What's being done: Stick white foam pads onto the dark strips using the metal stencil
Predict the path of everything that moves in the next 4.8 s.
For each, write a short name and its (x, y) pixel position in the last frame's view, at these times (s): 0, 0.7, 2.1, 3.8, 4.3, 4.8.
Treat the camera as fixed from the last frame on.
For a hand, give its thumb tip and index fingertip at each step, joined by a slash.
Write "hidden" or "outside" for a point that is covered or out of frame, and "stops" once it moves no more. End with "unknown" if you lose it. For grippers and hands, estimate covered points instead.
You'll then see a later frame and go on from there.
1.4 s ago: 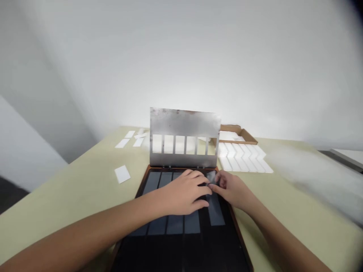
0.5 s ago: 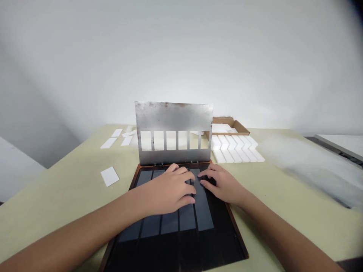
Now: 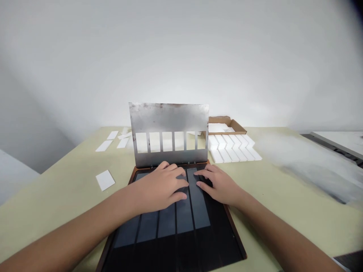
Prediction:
white foam pad: (104, 180) (104, 180) (104, 180) outside (2, 222) (130, 207)
left hand: (187, 195)/(188, 190) (149, 176)/(158, 162) (152, 193)/(159, 177) outside outside/(30, 187) (130, 224)/(148, 186)
right hand: (199, 183)/(195, 175) (199, 182)/(195, 175) (190, 195)/(184, 181) unknown

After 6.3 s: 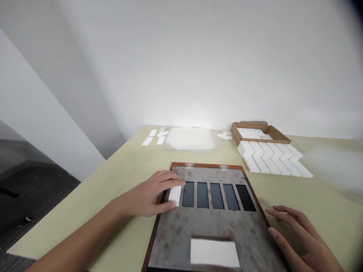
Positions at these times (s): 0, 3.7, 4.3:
stack of white foam pads: hidden (171, 149) (159, 145)
left hand: (174, 205)/(185, 185) (146, 140)/(145, 137) (127, 140)/(126, 138)
right hand: (274, 231)/(268, 213) (176, 141)/(180, 141) (159, 140)/(163, 143)

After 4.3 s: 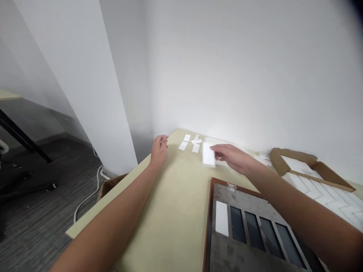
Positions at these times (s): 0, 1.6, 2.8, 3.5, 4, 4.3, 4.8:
stack of white foam pads: (209, 154) (188, 181) stops
right hand: (208, 149)/(208, 152) (191, 177)/(188, 162) (191, 173)/(190, 165) (240, 235)/(227, 192) (243, 243)/(231, 198) (242, 240)/(230, 198) (257, 243)/(243, 198)

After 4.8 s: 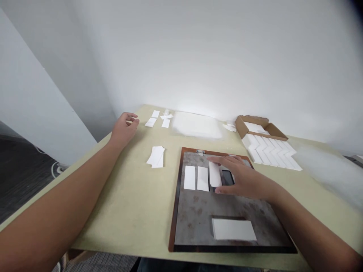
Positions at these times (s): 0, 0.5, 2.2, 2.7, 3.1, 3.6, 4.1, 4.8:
right hand: (216, 191)/(206, 161) (218, 195)/(208, 165) (252, 195)/(239, 167) (250, 191)/(240, 168) (233, 196)/(225, 164) (231, 193)/(223, 168) (232, 191)/(224, 167) (220, 194)/(210, 170)

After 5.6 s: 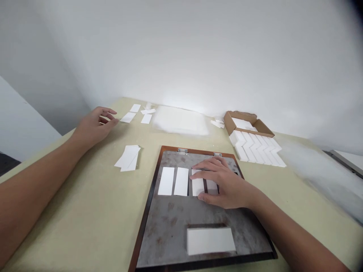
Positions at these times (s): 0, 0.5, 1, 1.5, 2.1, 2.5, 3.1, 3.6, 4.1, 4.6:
left hand: (119, 120)/(115, 116) (118, 119)/(114, 115) (172, 192)/(188, 168) (169, 187)/(187, 168) (173, 196)/(189, 182) (178, 222)/(201, 193) (178, 217)/(198, 193) (181, 204)/(199, 192) (175, 204)/(199, 191) (168, 186)/(183, 185)
right hand: (201, 198)/(192, 183) (201, 196)/(192, 182) (222, 175)/(217, 166) (225, 170)/(220, 164) (224, 174)/(218, 165) (222, 182)/(215, 174) (225, 182)/(218, 169) (224, 189)/(221, 174) (223, 188)/(217, 170) (221, 196)/(213, 177)

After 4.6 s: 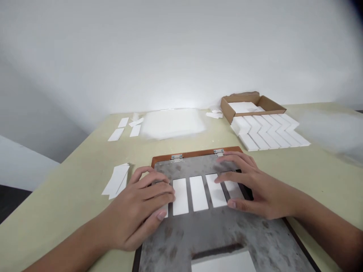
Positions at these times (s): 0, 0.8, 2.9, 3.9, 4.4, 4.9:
hinged metal stencil: (209, 215) (209, 215) (192, 117) (179, 118) stops
left hand: (160, 211)/(179, 204) (151, 200)/(165, 199) (199, 50)/(185, 69) (131, 238)/(150, 220) (140, 223)/(153, 218) outside/(158, 257)
right hand: (230, 205)/(217, 183) (232, 197)/(219, 174) (244, 146)/(249, 128) (153, 232)/(151, 192) (154, 251)/(147, 196) (161, 216)/(152, 192)

